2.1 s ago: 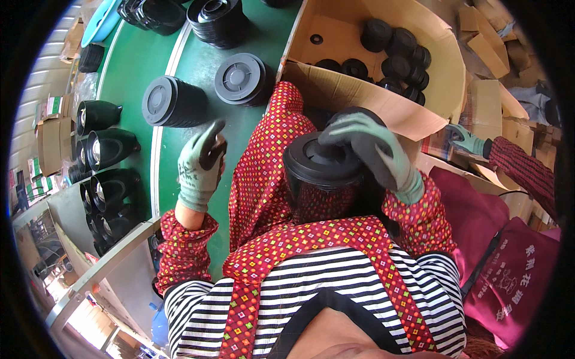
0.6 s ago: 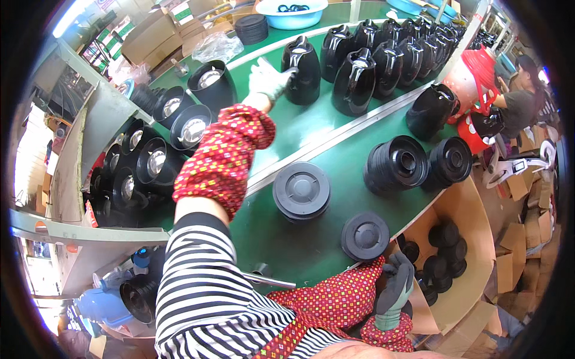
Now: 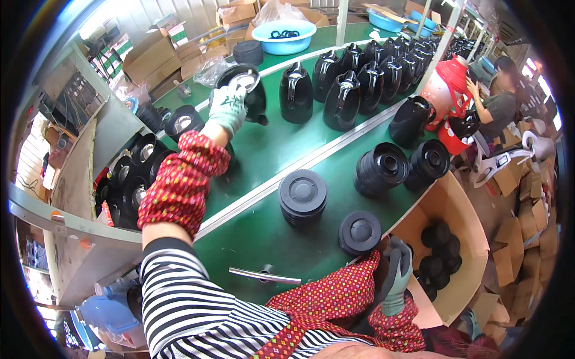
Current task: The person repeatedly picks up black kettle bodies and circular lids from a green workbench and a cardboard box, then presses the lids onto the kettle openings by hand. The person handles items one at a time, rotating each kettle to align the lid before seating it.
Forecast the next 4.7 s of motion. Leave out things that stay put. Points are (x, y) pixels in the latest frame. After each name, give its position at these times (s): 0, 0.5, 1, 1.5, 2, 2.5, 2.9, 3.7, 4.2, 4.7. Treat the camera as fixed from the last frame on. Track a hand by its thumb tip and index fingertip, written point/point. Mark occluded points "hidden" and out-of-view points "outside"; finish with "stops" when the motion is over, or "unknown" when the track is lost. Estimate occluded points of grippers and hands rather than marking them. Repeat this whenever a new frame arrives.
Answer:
black kettle body: (244, 92) (357, 264) (327, 309) (281, 290) (322, 299) (346, 311) (351, 334) (353, 321) (344, 323) (345, 309)
round black lid: (360, 232) (360, 232) (360, 232) (356, 222) (369, 314) (397, 330) outside (399, 348) (398, 354) (386, 328)
left hand: (241, 109)/(240, 94) (312, 308)/(329, 298) (297, 329)/(311, 270) (282, 311)/(295, 271) (303, 313)/(317, 282) (313, 306)/(318, 281) (322, 323)/(335, 293) (327, 317)/(338, 294) (331, 322)/(351, 297) (325, 299)/(337, 283)
right hand: (394, 250)/(393, 239) (360, 274)/(357, 229) (374, 325)/(361, 299) (339, 237)/(354, 201) (359, 335)/(382, 278) (398, 331)/(394, 297) outside/(421, 326) (402, 337)/(405, 303) outside/(404, 337) (398, 306)/(388, 291)

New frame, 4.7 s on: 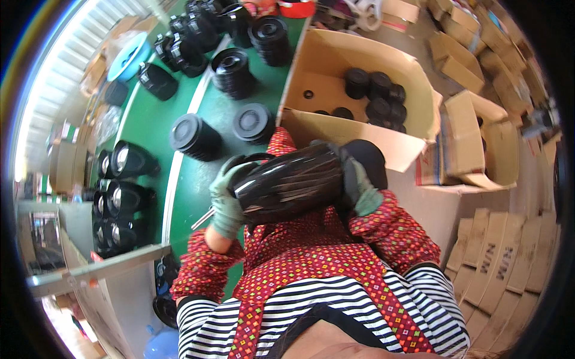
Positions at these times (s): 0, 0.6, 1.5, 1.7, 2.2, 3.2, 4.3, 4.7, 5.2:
black kettle body: (289, 184) (327, 203) (307, 171) (300, 161) (332, 158) (310, 181) (312, 139) (169, 67) (183, 73)
round black lid: (345, 175) (316, 169) (300, 139) (294, 129) (327, 130) (304, 147) hidden hidden hidden
metal T-handle wrench: (204, 218) (220, 206) (281, 160) (308, 141) (305, 144) (308, 166) (225, 190) (221, 199) (221, 199)
left hand: (258, 185)/(255, 165) (215, 223)/(207, 196) (344, 172)/(354, 152) (373, 174)/(370, 150) (318, 190)/(328, 181) (298, 163)/(308, 140) (241, 204)/(215, 175) (166, 107)/(168, 98) (181, 79)/(170, 84)
right hand: (336, 148)/(316, 143) (308, 158)/(326, 156) (301, 144)/(294, 141) (303, 149)/(288, 139) (301, 150)/(296, 145) (324, 171)/(316, 132) (347, 93)/(338, 92) (268, 53)/(254, 56) (293, 95)/(284, 100)

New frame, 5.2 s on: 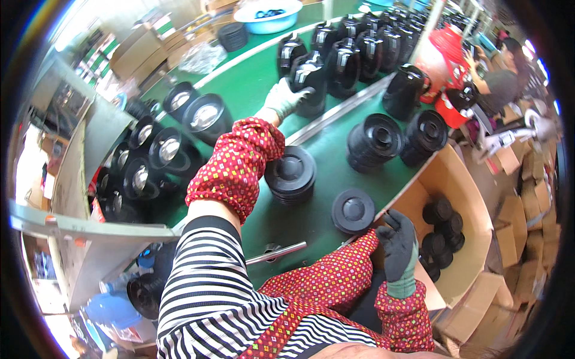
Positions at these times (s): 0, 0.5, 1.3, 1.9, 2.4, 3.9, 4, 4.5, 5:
black kettle body: (210, 119) (207, 126) (320, 295) (280, 287) (315, 290) (349, 316) (336, 322) (342, 307) (354, 314)
round black lid: (353, 209) (353, 209) (353, 209) (347, 202) (362, 294) (400, 327) (377, 348) (391, 331) (400, 323)
left hand: (305, 91)/(288, 82) (214, 135)/(199, 117) (255, 271)/(246, 218) (278, 295)/(294, 265) (298, 295)/(309, 269) (315, 301)/(323, 266) (316, 307)/(339, 278) (301, 280)/(318, 257) (321, 299)/(326, 264)
right hand: (403, 223)/(390, 213) (379, 228)/(365, 216) (376, 305)/(356, 276) (331, 219)/(342, 184) (350, 322)/(374, 262) (377, 345)/(411, 293) outside/(393, 319) outside/(410, 293) (404, 328)/(412, 289)

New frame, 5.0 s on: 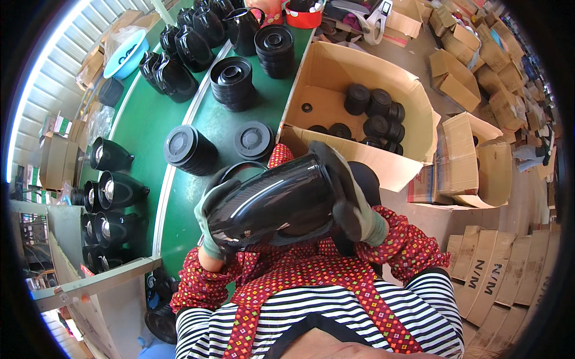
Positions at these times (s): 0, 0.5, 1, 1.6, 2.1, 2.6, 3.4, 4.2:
black kettle body: (274, 203) (271, 209) (276, 203) (277, 188) (257, 220) (322, 189) (324, 204) (304, 206)
round black lid: (334, 187) (330, 200) (339, 195) (335, 173) (311, 219) (373, 165) hidden (302, 191)
metal T-handle wrench: (208, 225) (208, 225) (208, 225) (208, 225) (208, 225) (208, 225) (208, 225) (238, 176)
left hand: (253, 215)/(235, 183) (247, 218)/(236, 189) (242, 208)/(231, 182) (241, 188)/(225, 158) (260, 212)/(268, 190) (285, 223)/(290, 215) (309, 253)/(308, 232) (232, 207)/(230, 179)
right hand: (335, 185)/(315, 149) (333, 203)/(314, 145) (340, 184)/(309, 153) (339, 152)/(314, 134) (316, 266)/(284, 200) (364, 149)/(343, 141) (346, 142)/(328, 154) (310, 180)/(287, 149)

